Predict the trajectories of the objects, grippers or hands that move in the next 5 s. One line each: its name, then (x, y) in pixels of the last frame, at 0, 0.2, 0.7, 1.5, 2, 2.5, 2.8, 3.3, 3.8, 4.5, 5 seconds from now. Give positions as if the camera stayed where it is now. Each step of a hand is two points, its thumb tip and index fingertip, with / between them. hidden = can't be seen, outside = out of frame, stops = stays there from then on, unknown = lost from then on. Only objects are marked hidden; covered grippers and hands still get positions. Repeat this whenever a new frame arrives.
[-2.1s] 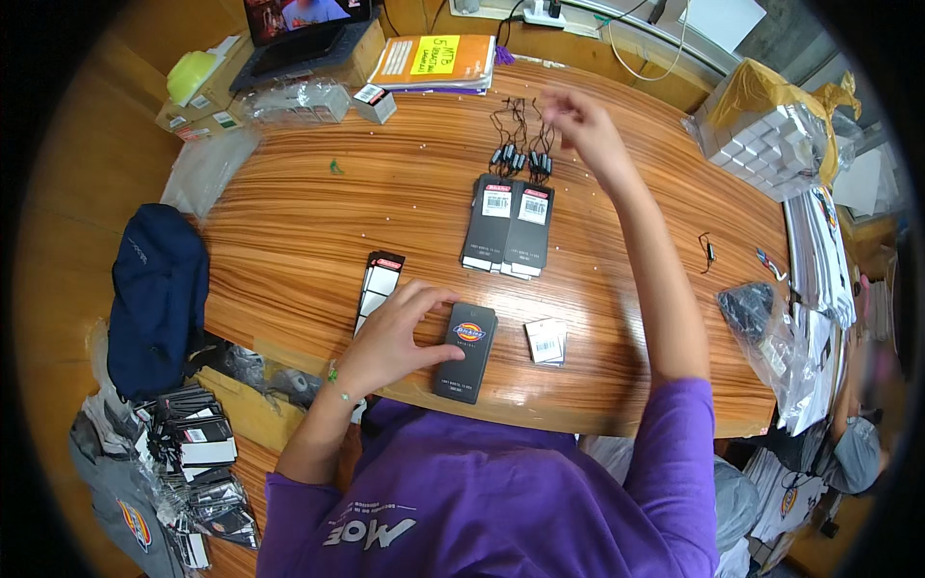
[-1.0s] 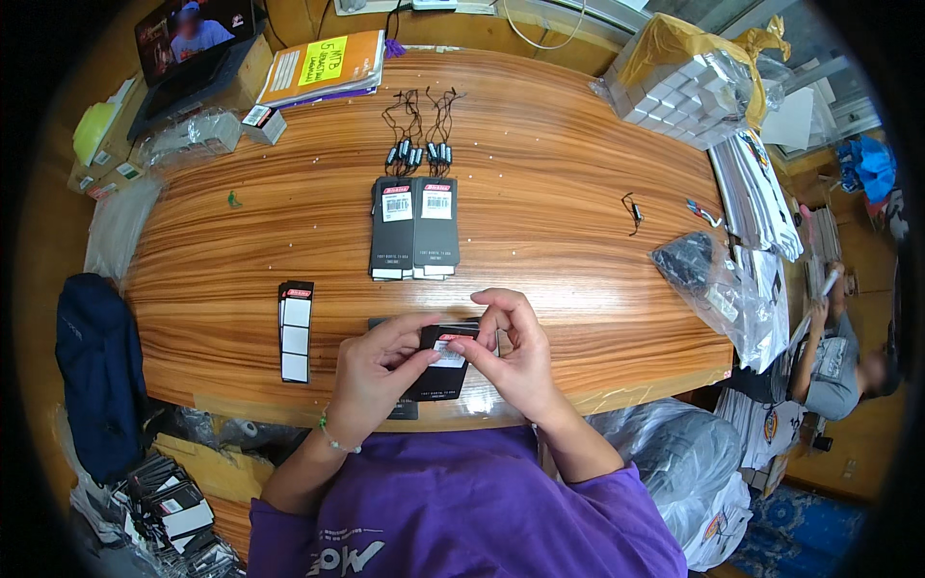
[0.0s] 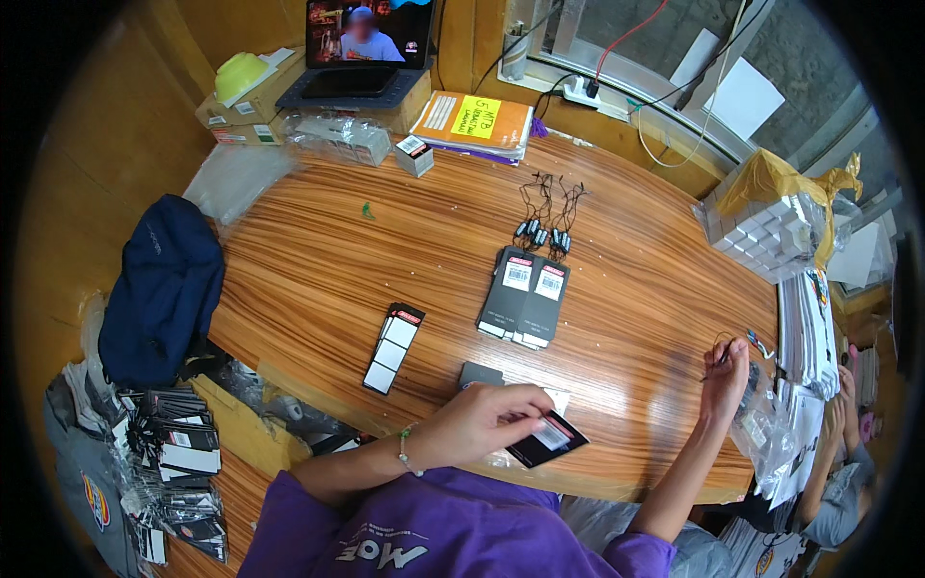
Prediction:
dark gray logo hang tag: (543, 441) (575, 459) (580, 454) (548, 383) (551, 378) (551, 383) (561, 373) (569, 374) (554, 334) (620, 436) (609, 406)
small barcode tag: (552, 432) (585, 452) (587, 450) (554, 373) (558, 374) (559, 376) (562, 377) hidden hidden hidden hidden
black string fastener: (721, 355) (677, 384) (596, 393) (647, 398) (593, 393) (579, 387) hidden hidden hidden (677, 433) (662, 426)
left hand: (541, 427)/(548, 411) (579, 445)/(588, 432) (580, 443)/(587, 432) (536, 369)/(542, 352) (538, 369)/(542, 349) (542, 375)/(549, 354) (546, 383)/(557, 362) (549, 385)/(566, 369) (554, 388)/(583, 390) (421, 329)/(424, 287) (396, 342)/(406, 294)
right hand: (734, 342)/(736, 343) (690, 386)/(696, 366) (600, 409)/(606, 402) (665, 413)/(671, 406) (588, 400)/(592, 398) (579, 387)/(583, 387) (578, 382)/(583, 382) (579, 381)/(584, 380) (597, 383)/(594, 372) (710, 436)/(720, 422) (709, 415)/(717, 400)

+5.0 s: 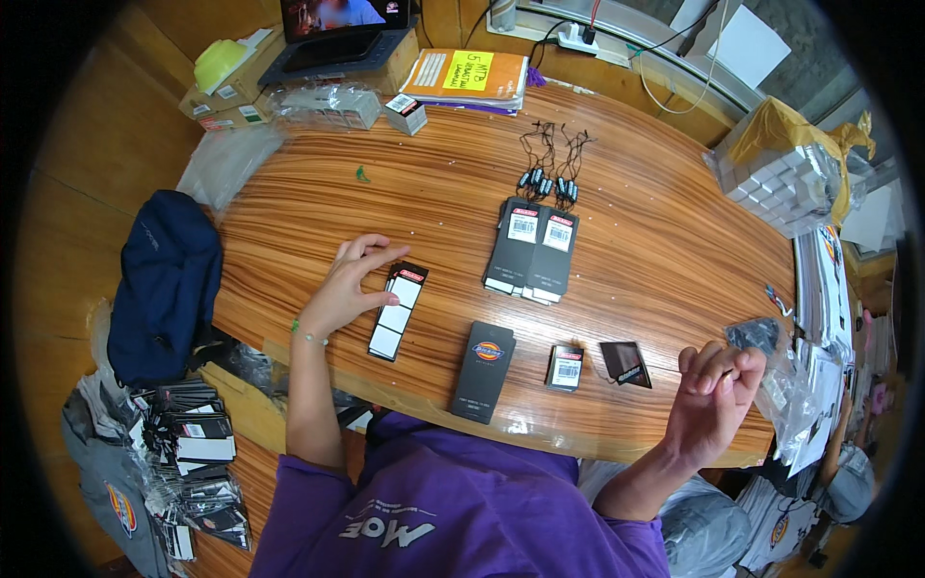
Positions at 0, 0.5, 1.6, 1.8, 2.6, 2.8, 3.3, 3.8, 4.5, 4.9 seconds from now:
dark gray logo hang tag: (626, 364) (637, 364) (617, 370) (632, 364) (625, 359) (628, 353) (637, 336) (619, 342) (606, 334) (610, 339)
black string fastener: (683, 386) (666, 377) hidden hidden hidden (669, 332) (681, 349) (684, 347) (688, 343) (650, 355)
narrow tag with white squares: (397, 311) (465, 307) (651, 354) (663, 352) (626, 269) (615, 288) (652, 295) (693, 303) hidden hidden
left hand: (399, 307)/(406, 256) (453, 291)/(450, 258) (617, 352)/(642, 345) (621, 357)/(646, 348) (629, 342)/(647, 334) (624, 343)/(640, 339) (613, 326)/(621, 326) (628, 363)/(641, 333) (618, 362)/(616, 325) (625, 347)/(624, 319)
right hand: (734, 376)/(741, 359) (692, 380)/(700, 372) (652, 349)/(671, 345) (660, 349)/(678, 335) (657, 331)/(656, 323) (700, 324)/(695, 323) (742, 354)/(732, 347) (713, 331)/(697, 327) (751, 353)/(751, 331) (675, 356)/(682, 349)

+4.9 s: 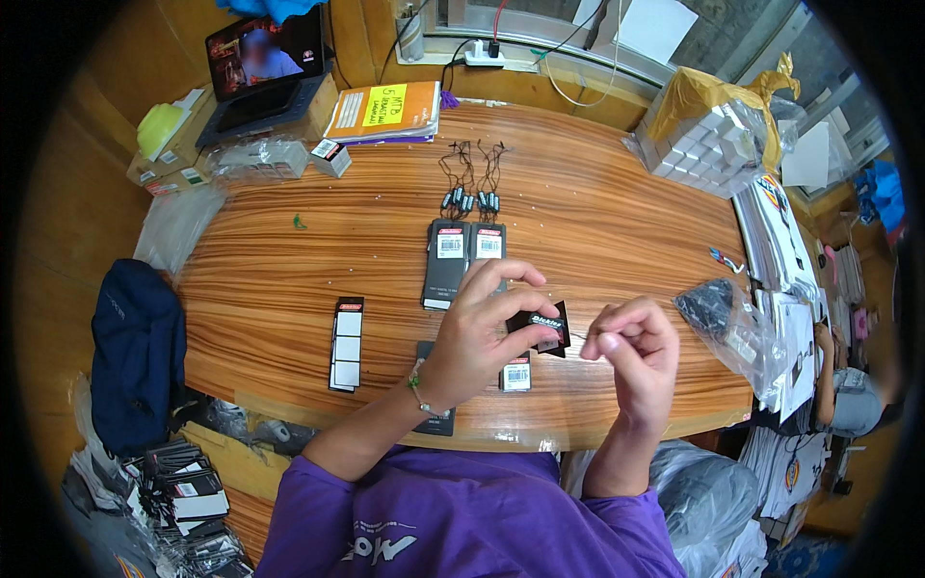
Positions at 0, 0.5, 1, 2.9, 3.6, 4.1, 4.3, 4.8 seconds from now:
dark gray logo hang tag: (539, 331) (536, 347) (526, 364) (502, 307) (490, 267) stops
small barcode tag: (542, 338) (539, 348) (536, 358) (515, 290) (495, 247) (487, 245) stops
black string fastener: (581, 338) (557, 338) (557, 344) (565, 234) (512, 183) (491, 198) stops
left hand: (556, 336)/(548, 310) (552, 337)/(542, 330) (549, 338)/(538, 330) (516, 272)/(517, 245) (489, 235)/(486, 220) (420, 246)/(414, 220) (356, 313)/(356, 299) (336, 360)/(336, 349)
right hand: (606, 334)/(612, 326) (571, 342)/(569, 339) (564, 349)/(571, 325) (570, 214)/(546, 226) (526, 111)/(514, 129) (489, 141)/(485, 154) (486, 142)/(488, 154) (504, 139)/(503, 148)

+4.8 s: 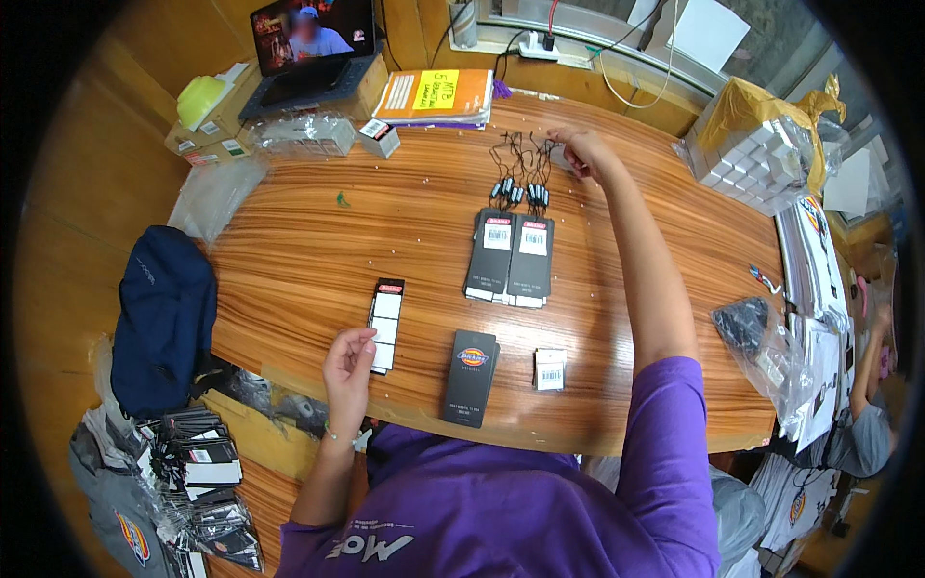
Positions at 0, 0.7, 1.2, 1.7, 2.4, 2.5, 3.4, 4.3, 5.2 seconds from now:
clear plastic bag of fasteners: (762, 347) (762, 347) (747, 347) (749, 313) (776, 284) (775, 282) (747, 302) (739, 315) (745, 321)
bunch of black string fasteners: hidden hidden hidden (762, 303) (798, 265) (812, 261) (762, 353) (649, 369) (649, 369)
left hand: (370, 341)/(371, 330) (280, 267)/(263, 243) (290, 264)/(272, 242) (294, 264)/(279, 242) (299, 264)/(288, 242) stops
right hand: (555, 133)/(553, 142) (691, 369)/(690, 360) (760, 368)/(759, 352) (760, 305)/(765, 294) (822, 254)/(819, 252) (837, 253)/(834, 249) (800, 367)/(806, 347) (771, 332)/(775, 333) (787, 348)/(787, 336)

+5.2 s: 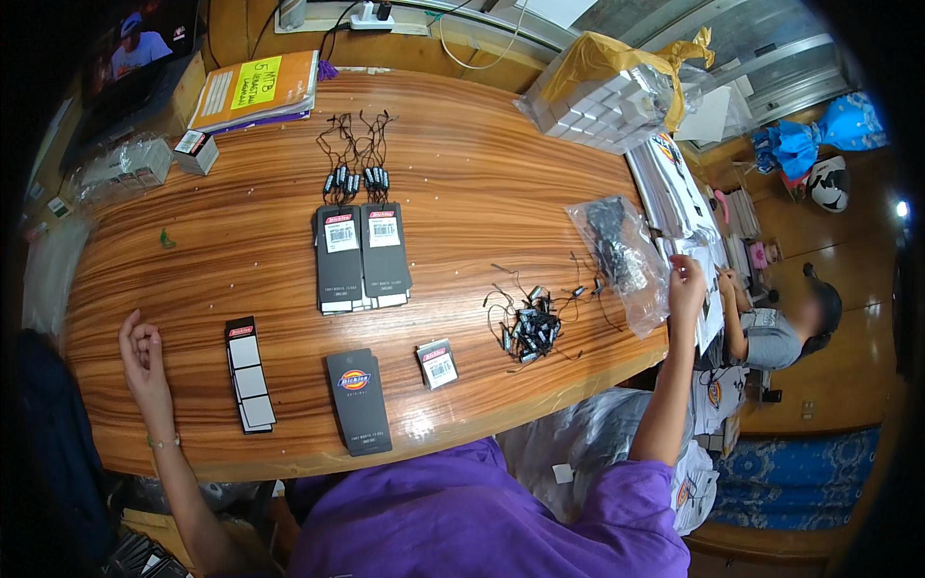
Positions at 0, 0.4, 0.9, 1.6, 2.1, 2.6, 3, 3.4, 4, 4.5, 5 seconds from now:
bunch of black string fasteners: (530, 327) (530, 327) (534, 327) (583, 282) (556, 299) (551, 292) stops
dark gray logo hang tag: (358, 402) (358, 402) (358, 402) (358, 402) (358, 402) (358, 402) (358, 402) (358, 402) (356, 403) (387, 401) (381, 405)
small barcode tag: (438, 364) (438, 364) (438, 364) (438, 364) (438, 364) (438, 364) (438, 364) (437, 363) (443, 375) (387, 385) (378, 388)
left hand: (151, 334)/(139, 311) (153, 332)/(141, 310) (152, 332)/(141, 309) (153, 332)/(142, 310) (154, 333)/(143, 311) (154, 333)/(144, 311) (149, 341)/(135, 320) (356, 411)/(331, 348) (342, 385)/(341, 351) (375, 390)/(370, 353) (365, 394)/(361, 358)
right hand: (667, 272)/(665, 262) (589, 292)/(592, 280) (543, 325)/(556, 311) (631, 261)/(632, 243) (598, 261)/(593, 246) (606, 267)/(602, 246) (539, 310)/(540, 291) (445, 370)/(441, 336) (448, 364)/(441, 348) (515, 307)/(515, 291) (531, 318)/(535, 310)

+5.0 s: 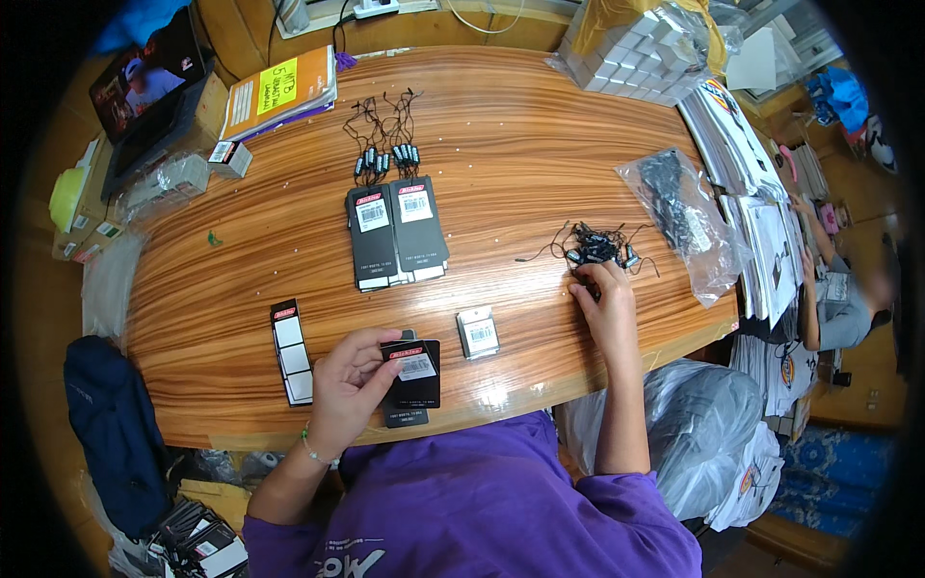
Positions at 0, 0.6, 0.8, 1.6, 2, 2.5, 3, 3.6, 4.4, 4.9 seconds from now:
dark gray logo hang tag: (412, 377) (460, 373) (521, 359) (503, 326) (466, 279) (459, 275) (466, 265) (476, 264) (479, 287) (459, 284)
small barcode tag: (412, 361) (458, 365) (522, 355) (506, 319) (465, 276) (459, 273) hidden hidden hidden hidden
black string fastener: (591, 290) (638, 257) (580, 284) (516, 286) (539, 276) (474, 279) hidden hidden hidden hidden
left hand: (398, 367)/(394, 332) (440, 368)/(450, 348) (509, 353)/(521, 337) (495, 320)/(504, 305) (451, 288)/(453, 267) (445, 285)/(443, 265) (448, 291)/(452, 272) (445, 292)/(447, 278) (460, 308)/(461, 292) (464, 325)/(482, 318)
right hand: (581, 284)/(584, 276) (647, 247)/(639, 236) (599, 273)/(593, 261) (624, 246)/(619, 228) (542, 274)/(535, 271) (481, 294)/(486, 288) (475, 289)/(478, 286) (471, 288)/(474, 286) (481, 296)/(487, 276) (529, 271)/(522, 270)

